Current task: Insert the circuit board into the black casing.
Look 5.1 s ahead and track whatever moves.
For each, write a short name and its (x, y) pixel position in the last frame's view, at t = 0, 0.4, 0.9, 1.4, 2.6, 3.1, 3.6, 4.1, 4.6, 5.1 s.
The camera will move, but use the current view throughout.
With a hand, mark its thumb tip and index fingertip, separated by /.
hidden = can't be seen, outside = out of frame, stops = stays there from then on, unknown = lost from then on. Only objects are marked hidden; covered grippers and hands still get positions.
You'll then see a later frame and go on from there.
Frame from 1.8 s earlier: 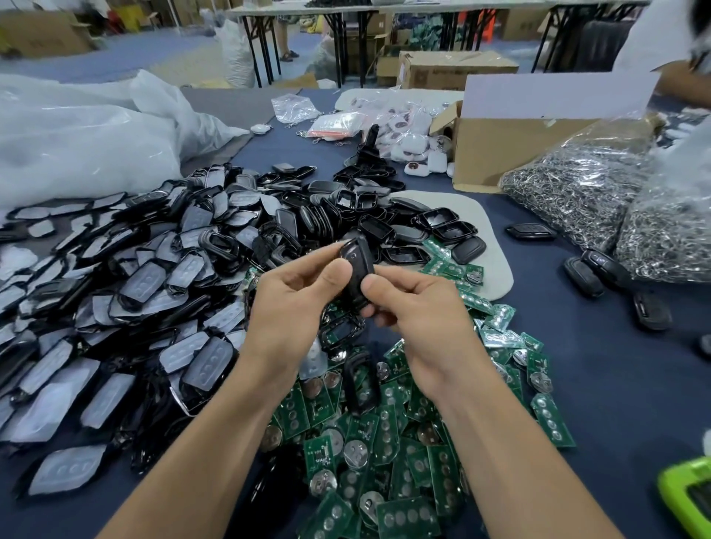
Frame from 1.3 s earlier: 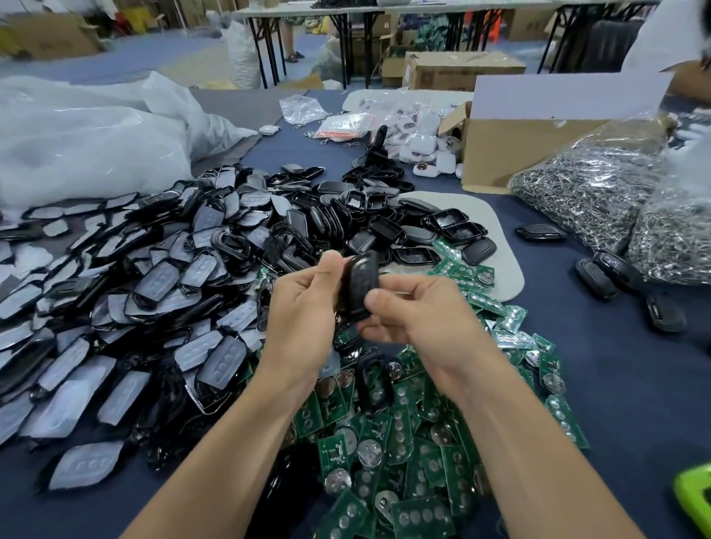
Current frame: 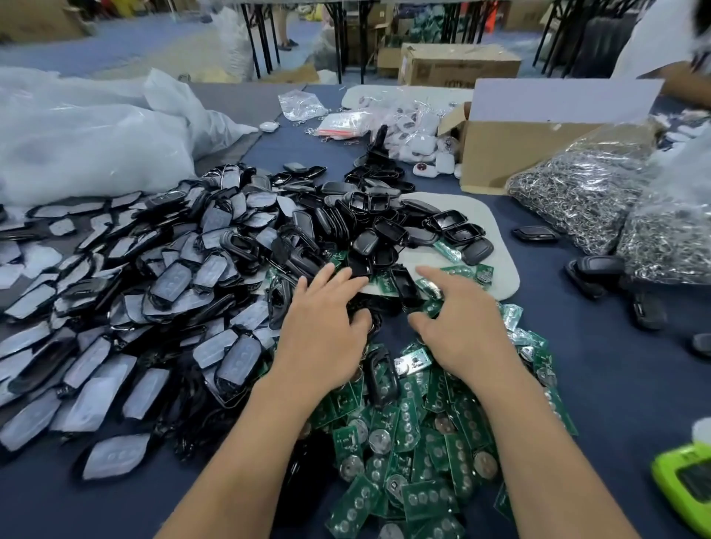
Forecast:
black casing: hidden (355, 271) (359, 250) (358, 348) (402, 350) (406, 352) (395, 360) (395, 372) (385, 364) (397, 364)
green circuit board: hidden hidden (460, 308) (421, 368) (423, 353) (415, 361) (402, 364) (400, 377) (429, 343) (409, 368)
left hand: (364, 303)/(363, 265) (346, 274)/(321, 229) (360, 263)/(366, 255) (367, 368)/(357, 342) (380, 360)/(391, 336) (382, 361)/(398, 338) (372, 366)/(385, 345) (375, 379)/(394, 357) (367, 366)/(368, 352) (379, 384)/(391, 357)
right hand: (410, 312)/(417, 270) (425, 307)/(420, 313) (461, 299)/(450, 302) (424, 371)/(402, 329) (433, 342)/(441, 324) (425, 352)/(429, 336) (415, 355)/(417, 342) (415, 361)/(414, 359) (438, 345)/(443, 341) (426, 358)/(428, 347)

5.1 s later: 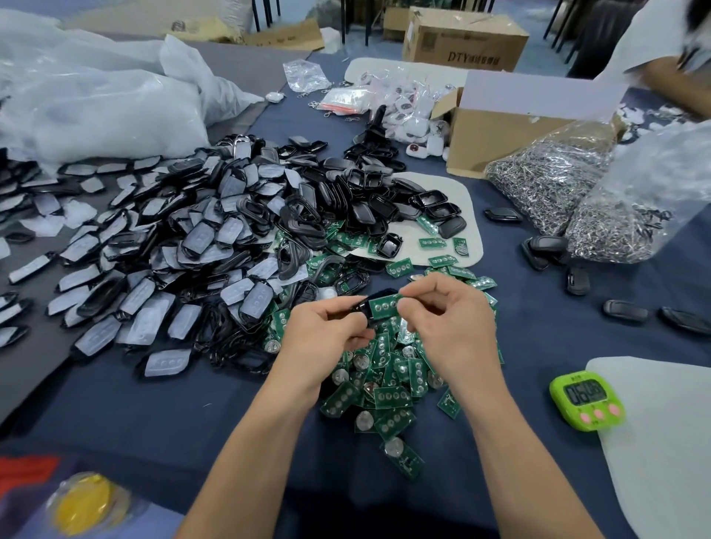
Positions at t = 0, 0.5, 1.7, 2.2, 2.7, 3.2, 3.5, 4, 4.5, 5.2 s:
black casing: (377, 303) (381, 301) (383, 303) (382, 309) (388, 306) (366, 309) (320, 280) (228, 273) (218, 273) (259, 267)
green circuit board: (386, 307) (385, 309) (388, 310) (386, 316) (391, 314) (367, 314) (320, 283) (228, 273) (218, 272) (259, 267)
left hand: (363, 319)/(373, 299) (383, 320)/(393, 299) (392, 317)/(397, 303) (386, 322)/(396, 310) (388, 313)/(400, 300) (364, 319)/(379, 307) (320, 300)/(326, 280) (235, 283)/(234, 273) (229, 283)/(219, 272) (266, 284)/(272, 271)
right hand: (398, 301)/(399, 291) (399, 302)/(396, 299) (404, 301)/(402, 303) (396, 305)/(401, 313) (408, 308)/(396, 307) (381, 311)/(373, 313) (343, 269)/(336, 263) (294, 258)/(286, 233) (257, 236)/(236, 223) (320, 246)/(305, 243)

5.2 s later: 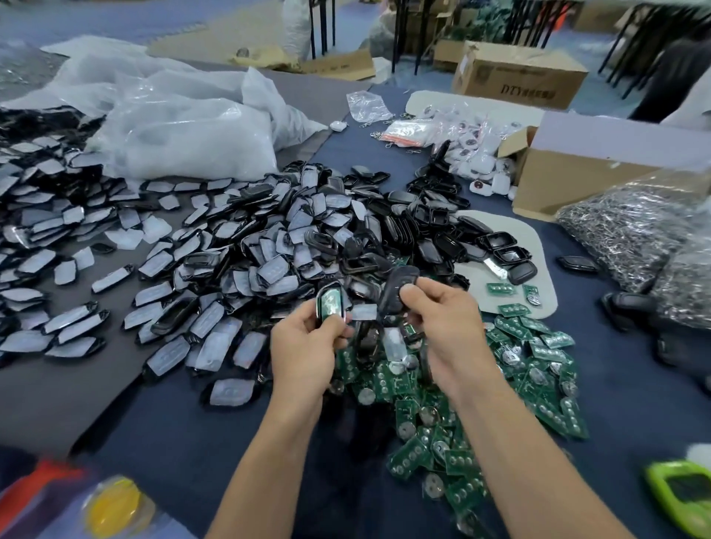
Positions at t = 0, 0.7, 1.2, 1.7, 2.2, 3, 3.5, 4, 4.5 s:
black casing: (330, 303) (429, 352) (431, 360) (450, 348) (461, 366) (465, 374) (466, 377) (471, 371) (467, 378)
green circuit board: (330, 303) (430, 354) (431, 360) (450, 348) (459, 358) hidden hidden hidden hidden
black cover with gray button pad: (396, 292) (481, 358) (475, 385) (503, 374) (487, 377) (473, 375) (473, 379) (476, 372) (472, 379)
left hand: (335, 320)/(343, 309) (461, 373)/(455, 357) (449, 394)/(455, 378) (461, 344)/(473, 349) (464, 360)/(469, 331) (472, 407)/(471, 346) (469, 416)/(481, 345) (468, 380)/(475, 339) (460, 385)/(474, 355)
right hand: (398, 290)/(388, 288) (475, 361)/(482, 358) (472, 405)/(458, 366) (508, 386)/(495, 364) (493, 387)/(481, 361) (469, 390)/(476, 366) (464, 399)/(473, 367) (464, 396)/(475, 353) (459, 406)/(473, 367)

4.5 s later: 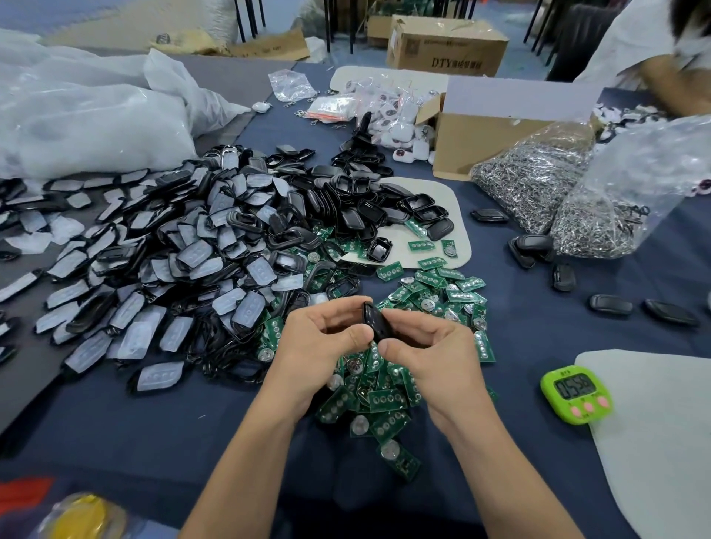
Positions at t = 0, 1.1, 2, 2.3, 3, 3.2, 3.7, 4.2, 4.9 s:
black casing: (377, 323) (381, 325) (378, 318) (379, 324) (383, 308) (376, 308) (484, 298) (611, 285) (611, 285)
black cover with gray button pad: (381, 323) (383, 323) (381, 317) (383, 324) (386, 308) (380, 308) (486, 298) (611, 285) (611, 285)
black casing: (379, 249) (379, 249) (379, 249) (379, 249) (379, 249) (379, 249) (379, 249) (369, 250) (396, 305)
left hand: (372, 331)/(377, 300) (360, 311)/(372, 300) (375, 309)/(383, 295) (377, 309)/(392, 300) (376, 278)/(406, 306) (361, 279)/(399, 308) (314, 276)/(344, 281) (324, 286)/(340, 276) (384, 299)/(401, 281)
right hand: (375, 349)/(381, 312) (380, 335)/(378, 300) (377, 335)/(379, 312) (377, 336)/(371, 335) (380, 318)/(363, 317) (372, 319)/(357, 318) (435, 287)/(427, 279) (364, 262)/(368, 231) (404, 270)/(387, 311)

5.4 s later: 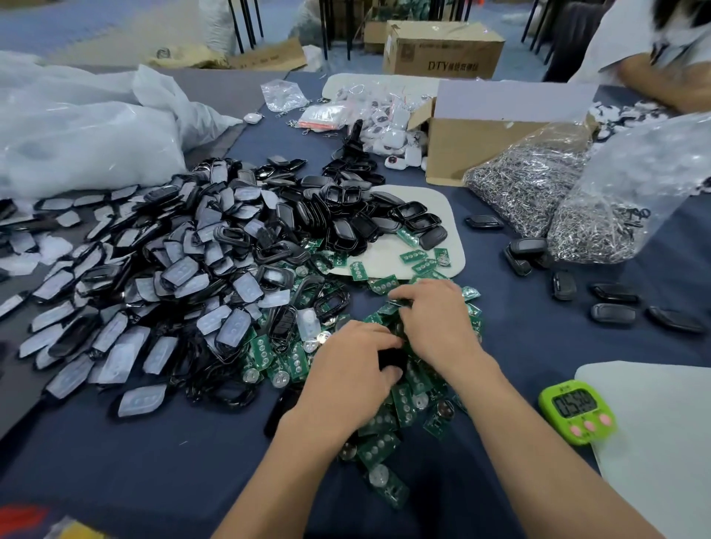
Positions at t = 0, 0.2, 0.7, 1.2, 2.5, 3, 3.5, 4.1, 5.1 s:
black casing: (391, 359) (394, 362) (347, 282) (372, 281) (375, 272) (380, 309) (359, 292) (385, 280) (387, 290)
green circuit board: (383, 284) (384, 285) (391, 270) (400, 273) (404, 273) (385, 284) (377, 291) (405, 281) (389, 284)
left hand: (397, 365)/(404, 336) (397, 367)/(408, 337) (345, 264)/(364, 262) (387, 288)/(383, 269) (357, 279)/(357, 259) (366, 280)/(383, 262) (369, 271)/(364, 256) (372, 285)/(377, 270) (385, 292)/(387, 280)
right hand: (404, 307)/(390, 290) (408, 291)/(393, 288) (395, 276)/(388, 274) (403, 275)/(406, 266) (402, 280)/(407, 256) (384, 287)/(381, 283) (371, 289)/(374, 284) (400, 274)/(403, 271) (394, 278)/(396, 281)

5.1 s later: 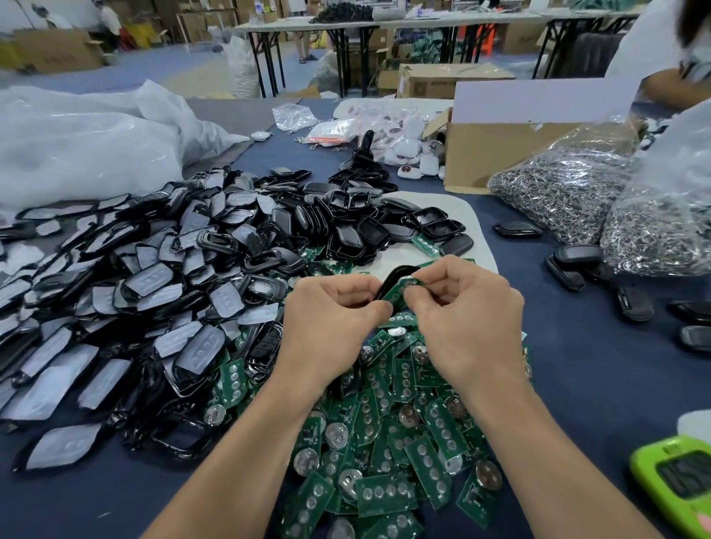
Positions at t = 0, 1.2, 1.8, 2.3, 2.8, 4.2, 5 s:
black casing: (397, 283) (150, 268) (291, 274) (337, 274) (336, 274) (340, 287) (355, 277)
green circuit board: (401, 291) (151, 266) (296, 285) (338, 275) (335, 271) (340, 286) (353, 276)
black cover with gray button pad: hidden hidden (346, 275) (377, 264) (389, 266) (390, 269) (388, 274)
left hand: (395, 303)/(397, 285) (179, 273)/(139, 246) (308, 276)/(318, 261) (360, 286)/(368, 273) (356, 261)/(371, 268) (343, 281)/(343, 268) (347, 273)/(356, 253)
right hand: (408, 285)/(410, 287) (233, 311)/(230, 305) (354, 276)/(341, 275) (380, 271)/(401, 270) (387, 266)/(388, 251) (394, 267)/(381, 260) (380, 276)/(374, 260)

